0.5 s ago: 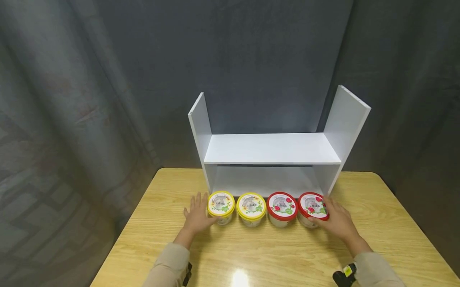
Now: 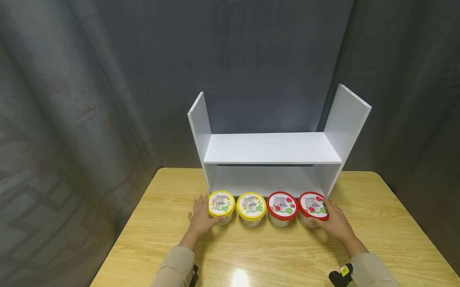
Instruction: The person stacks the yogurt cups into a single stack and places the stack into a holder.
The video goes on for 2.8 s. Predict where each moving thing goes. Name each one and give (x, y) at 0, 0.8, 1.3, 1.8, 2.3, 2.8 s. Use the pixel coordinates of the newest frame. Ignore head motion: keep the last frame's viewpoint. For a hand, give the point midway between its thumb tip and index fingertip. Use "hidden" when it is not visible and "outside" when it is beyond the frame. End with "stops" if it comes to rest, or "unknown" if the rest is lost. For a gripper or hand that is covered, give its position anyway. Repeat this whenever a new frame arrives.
yogurt cup with red lid: (313, 209) (314, 209) (321, 209) (323, 202) (301, 195) (273, 192)
right hand: (321, 210) (323, 210) (331, 211) (334, 202) (312, 196) (282, 193)

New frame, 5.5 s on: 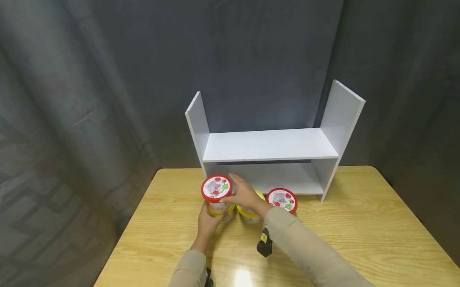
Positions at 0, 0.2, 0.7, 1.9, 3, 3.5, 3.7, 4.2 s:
yogurt cup with red lid: (282, 202) (282, 202) (282, 202) (280, 205) (281, 205) (283, 201) (285, 197) (281, 192)
right hand: (227, 189) (234, 188) (253, 191) (286, 200) (288, 205) (291, 201) (293, 198) (290, 191)

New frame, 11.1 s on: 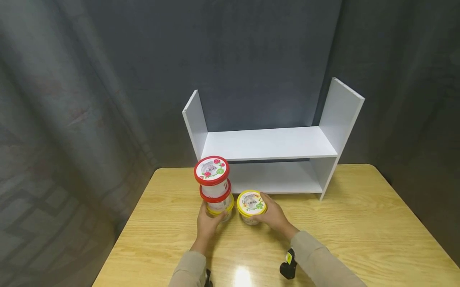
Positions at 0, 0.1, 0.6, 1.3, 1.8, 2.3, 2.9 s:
yogurt cup with yellow lid: (252, 206) (252, 207) (253, 204) (256, 196) (255, 188) (255, 172) (240, 155)
right hand: (259, 207) (259, 207) (259, 204) (264, 195) (264, 185) (263, 168) (247, 149)

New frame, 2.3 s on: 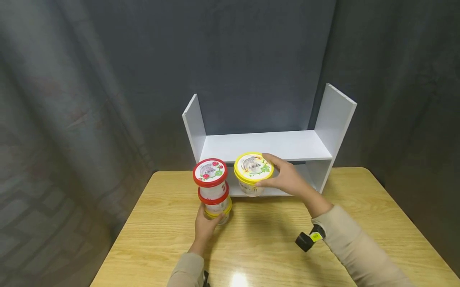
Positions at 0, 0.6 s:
yogurt cup with yellow lid: (253, 173) (238, 156)
right hand: (261, 169) (245, 150)

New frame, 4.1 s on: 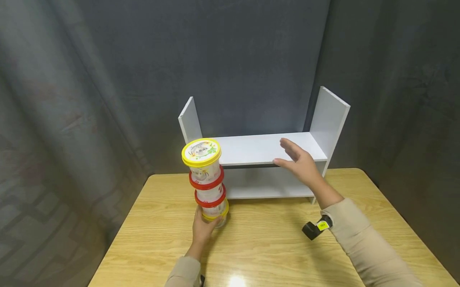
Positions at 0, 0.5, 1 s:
right hand: (281, 149) (324, 145) (347, 140)

